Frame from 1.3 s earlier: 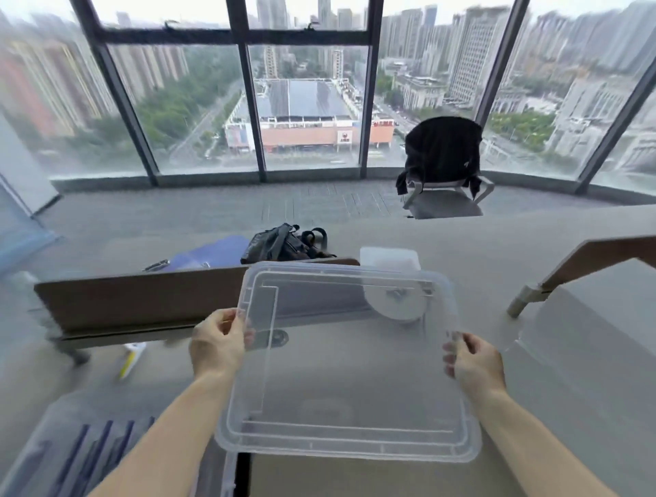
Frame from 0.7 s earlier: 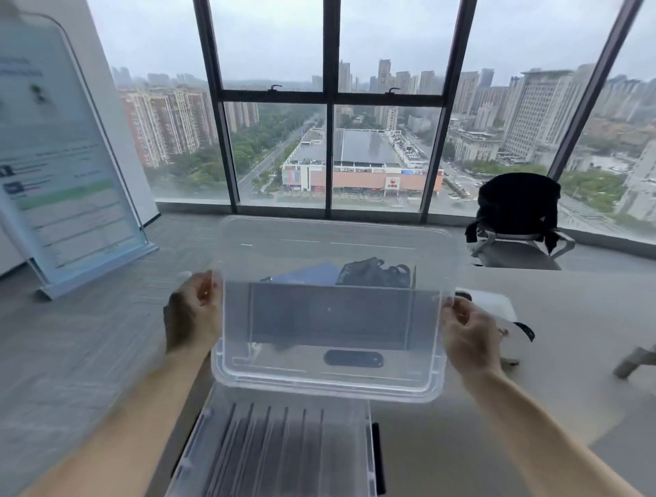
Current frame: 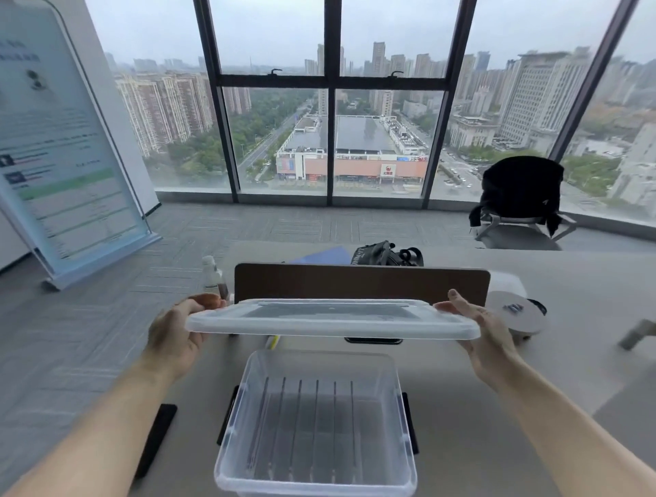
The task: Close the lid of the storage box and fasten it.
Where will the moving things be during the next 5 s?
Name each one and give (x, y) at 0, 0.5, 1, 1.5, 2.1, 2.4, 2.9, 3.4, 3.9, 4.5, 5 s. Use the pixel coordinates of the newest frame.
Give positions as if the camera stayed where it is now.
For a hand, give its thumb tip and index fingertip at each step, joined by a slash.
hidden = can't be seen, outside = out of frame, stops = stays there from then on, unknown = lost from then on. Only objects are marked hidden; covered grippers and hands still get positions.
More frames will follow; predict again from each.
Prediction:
clear plastic box lid: (332, 317) (329, 371) (317, 415) (319, 418) (320, 415) (319, 415) (321, 419) (320, 418) (322, 418) (321, 417) (318, 411)
black box latch: (228, 415) (228, 415) (228, 415) (228, 415) (228, 415) (228, 415) (228, 415) (231, 404) (234, 399) stops
black box latch: (410, 422) hidden hidden hidden hidden hidden hidden (410, 409) (407, 409) (405, 407) (396, 387)
left hand: (209, 307)/(218, 299) (237, 357)/(237, 360) (241, 397)/(237, 399) (244, 399)/(239, 401) (262, 399)/(250, 372) (316, 411)/(310, 374) (245, 393)/(212, 402) (246, 396)/(240, 406) (243, 401)/(238, 414) (241, 403)/(236, 411) (276, 379)/(249, 354)
right hand: (445, 293)/(435, 310) (414, 363)/(419, 358) (394, 402)/(400, 397) (394, 408)/(399, 403) (375, 397)/(390, 372) (317, 416)/(327, 383) (384, 397)/(423, 393) (383, 405)/(400, 418) (390, 420)/(402, 414) (390, 418)/(403, 411) (374, 394)/(394, 367)

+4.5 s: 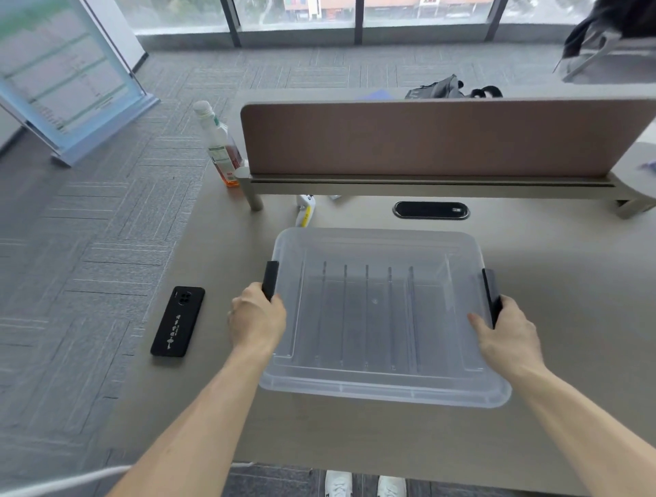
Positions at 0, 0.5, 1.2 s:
black box latch: (494, 301) (492, 280) (492, 304)
left hand: (273, 294)/(269, 303) (318, 269)/(277, 235) (377, 291)/(360, 252)
right hand: (472, 315)/(489, 306) (458, 288)/(489, 253) (383, 290)/(397, 254)

